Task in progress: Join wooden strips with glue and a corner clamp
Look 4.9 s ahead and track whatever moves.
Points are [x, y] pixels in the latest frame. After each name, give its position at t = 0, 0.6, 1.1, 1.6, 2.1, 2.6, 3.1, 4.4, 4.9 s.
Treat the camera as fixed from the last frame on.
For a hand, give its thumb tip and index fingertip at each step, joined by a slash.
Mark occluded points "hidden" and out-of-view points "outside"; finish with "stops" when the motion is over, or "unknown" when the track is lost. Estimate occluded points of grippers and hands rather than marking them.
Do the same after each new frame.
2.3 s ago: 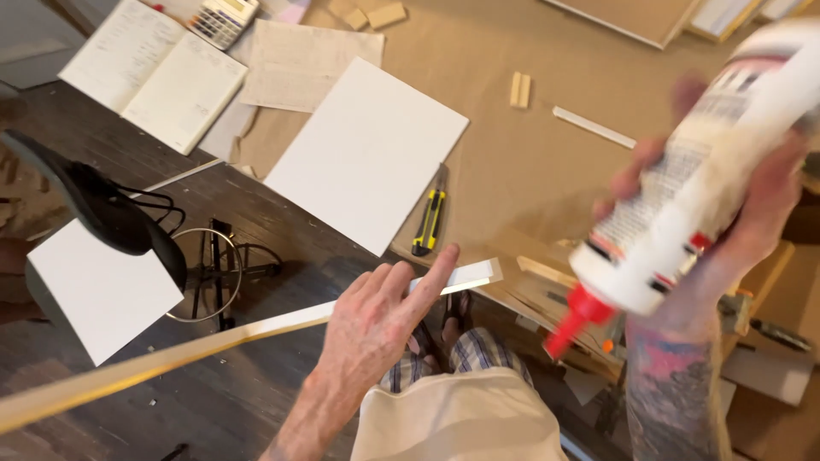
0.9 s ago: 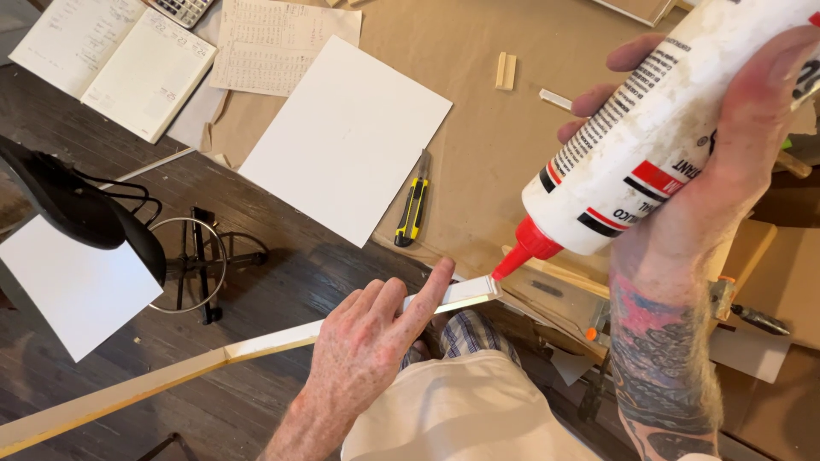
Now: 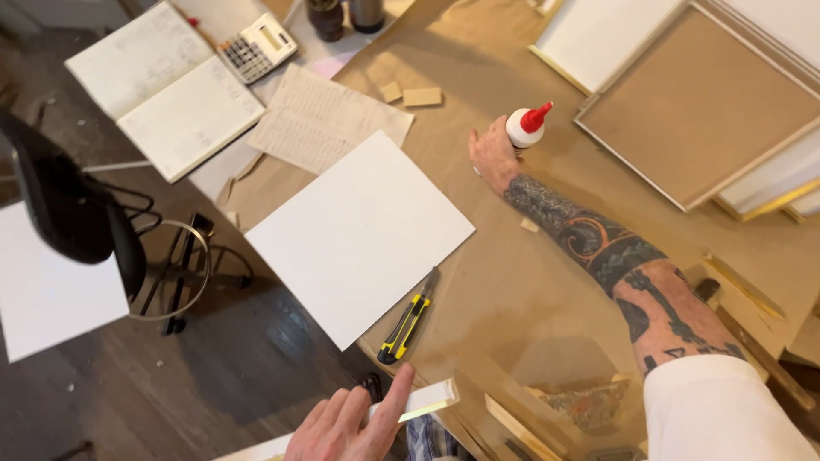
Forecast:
white glue bottle with red nozzle: [524, 128] [497, 157] stops
L-shaped white and gold wooden frame half: [263, 451] outside outside outside outside outside outside outside outside
left hand: [364, 401]/[405, 366] [405, 448]/[412, 402] outside outside outside outside outside outside outside
right hand: [499, 154]/[478, 138] [523, 404]/[495, 385] outside outside outside outside outside outside outside/[564, 408]

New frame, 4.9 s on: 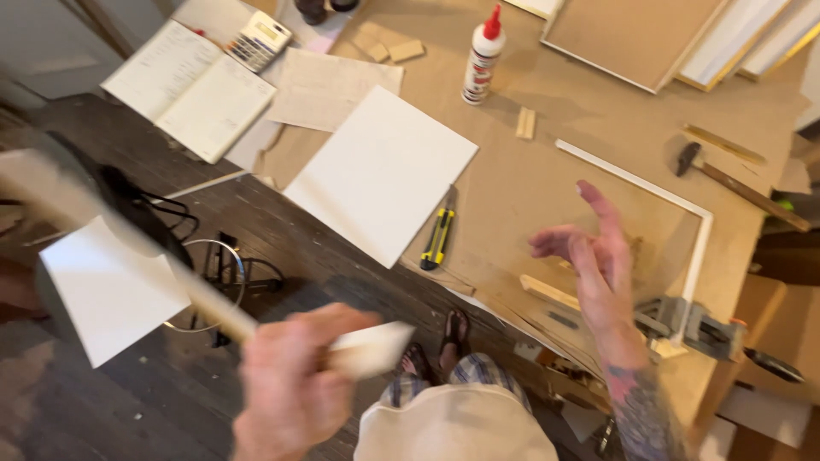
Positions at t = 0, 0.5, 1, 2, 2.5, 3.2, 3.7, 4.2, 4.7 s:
L-shaped white and gold wooden frame half: [211, 305] [380, 410] [317, 360] [263, 371] [266, 368] [268, 367] [269, 373] [270, 378] [273, 382]
left hand: [351, 342]/[368, 325] [142, 398]/[153, 409] unknown
right hand: [575, 233]/[580, 188] [517, 189]/[502, 178] [534, 213]/[595, 140] [549, 365]/[546, 286] [574, 380]/[549, 301] [654, 381]/[546, 290] [679, 398]/[546, 293] [688, 404]/[546, 301] [702, 421]/[555, 305]

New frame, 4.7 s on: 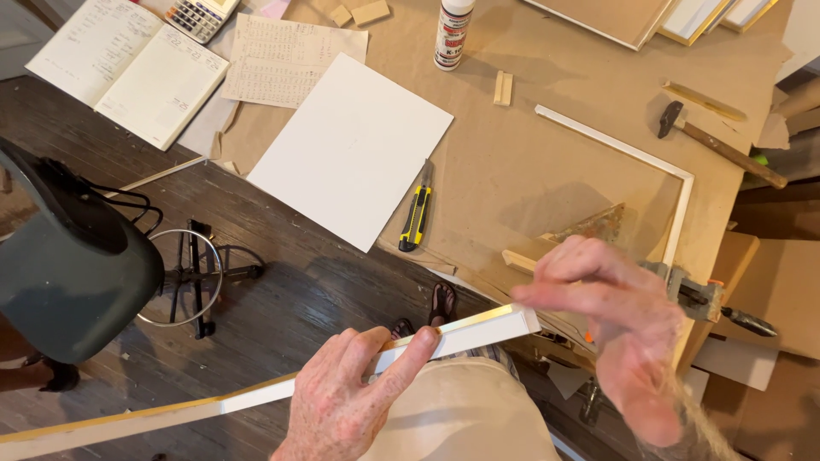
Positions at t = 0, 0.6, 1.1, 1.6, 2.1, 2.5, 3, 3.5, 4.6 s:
L-shaped white and gold wooden frame half: [223, 405] [229, 408] [227, 409] [228, 409] [228, 409] [223, 408] [360, 327] [352, 329] [455, 262]
left hand: [382, 352]/[427, 333] [387, 358]/[426, 338] [381, 359]/[423, 339] [384, 356]/[423, 338] [379, 360]/[419, 340] [372, 356]/[412, 337] [358, 335]/[384, 318] [363, 351]/[390, 335] [611, 298]/[645, 298]
right hand: [686, 435]/[527, 298] [709, 448]/[533, 313] [749, 453]/[548, 342] [724, 436]/[520, 312] [735, 439]/[528, 310] [764, 458]/[561, 377] [466, 345]/[467, 324] [462, 349]/[460, 318] [762, 409]/[743, 425]

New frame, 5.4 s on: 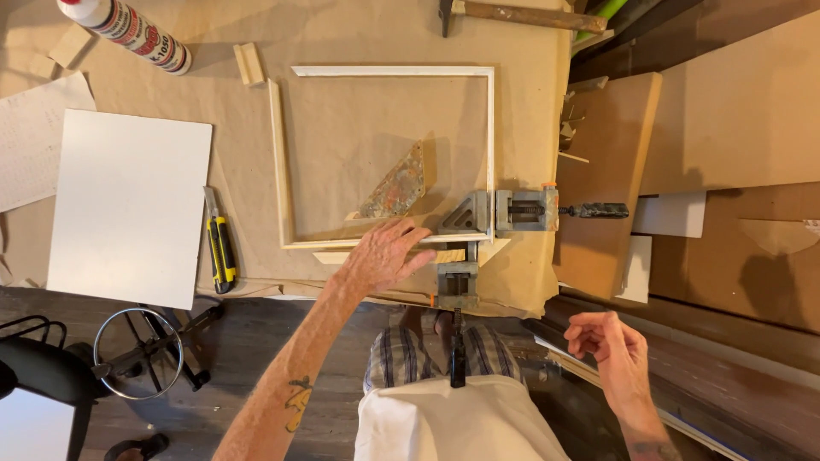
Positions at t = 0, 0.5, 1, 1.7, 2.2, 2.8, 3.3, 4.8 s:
L-shaped white wooden frame half: [491, 72] [491, 72] [491, 72] [491, 72] [491, 72] [488, 61] [488, 60] [488, 127]
paint-stained triangular plate: [397, 188] [397, 188] [397, 188] [397, 188] [397, 188] [420, 182] [471, 203] [465, 210]
left hand: [432, 254]/[426, 234] [433, 254]/[422, 231] [206, 393]/[242, 274] outside/[183, 446] [365, 239]/[364, 216] [409, 193]/[411, 169] [460, 205]/[462, 181] [435, 261]/[457, 256]
right hand: [609, 314]/[571, 327] [621, 302]/[556, 300] outside/[319, 387] outside/[274, 441] [521, 245]/[519, 245] [488, 151]/[506, 128] [488, 147]/[503, 129] [550, 296]/[549, 281]

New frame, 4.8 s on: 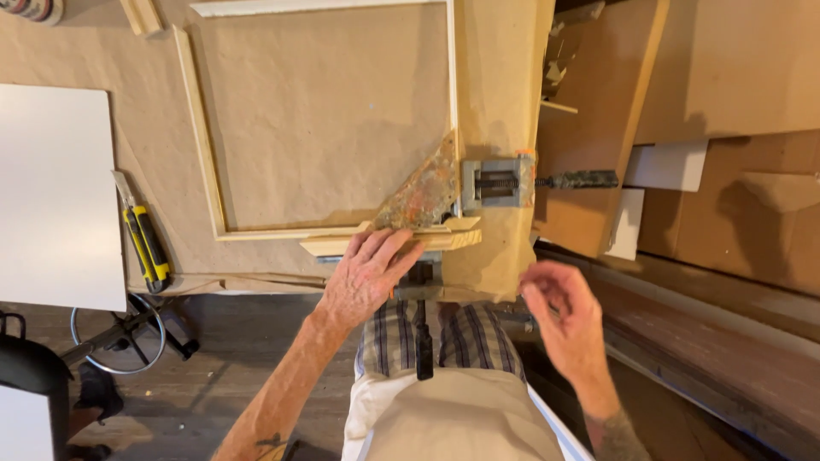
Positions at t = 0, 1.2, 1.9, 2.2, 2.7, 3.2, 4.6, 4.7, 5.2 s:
L-shaped white wooden frame half: [450, 13] [450, 13] [450, 13] [450, 13] [450, 13] [450, 13] [452, 54] stops
paint-stained triangular plate: [427, 192] [430, 190] [429, 189] [430, 191] [429, 192] [428, 194] [438, 170] [439, 169] [442, 176]
left hand: [394, 253]/[419, 248] [426, 252]/[418, 248] [422, 253]/[417, 247] [423, 253]/[418, 248] [422, 252]/[417, 248] [422, 253]/[417, 250] [435, 249]/[453, 216] [436, 248]/[455, 220] [445, 256]/[461, 222]
right hand: [525, 291]/[525, 272] [435, 354]/[415, 352] [421, 362]/[416, 358] [424, 353]/[407, 359] [425, 349]/[403, 352] [434, 338]/[405, 348] [461, 38]/outside [459, 44]/outside [559, 156]/[559, 107]

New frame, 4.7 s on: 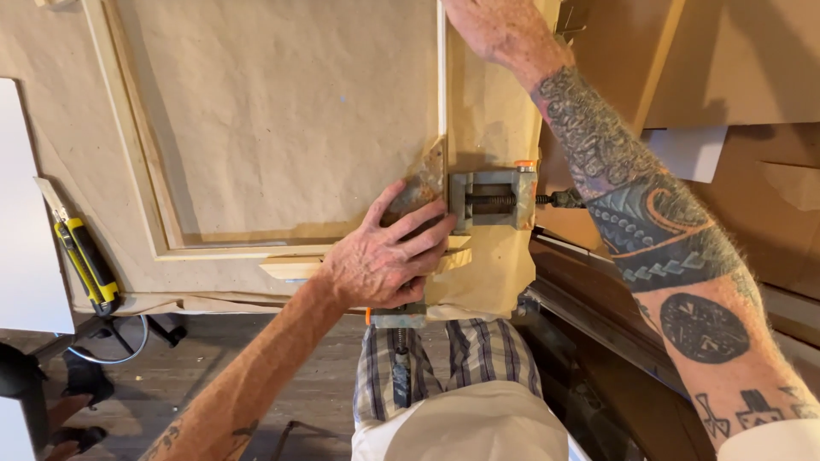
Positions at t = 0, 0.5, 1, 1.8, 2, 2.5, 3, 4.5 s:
L-shaped white wooden frame half: [441, 38] [481, 9] stops
right hand: [449, 25]/outside [570, 169]/[572, 106] [605, 191]/[602, 211] [586, 227]/[586, 175] [606, 208]/[601, 178] [598, 217]/[605, 179] [611, 187]/[592, 190] [562, 213]/[581, 213]

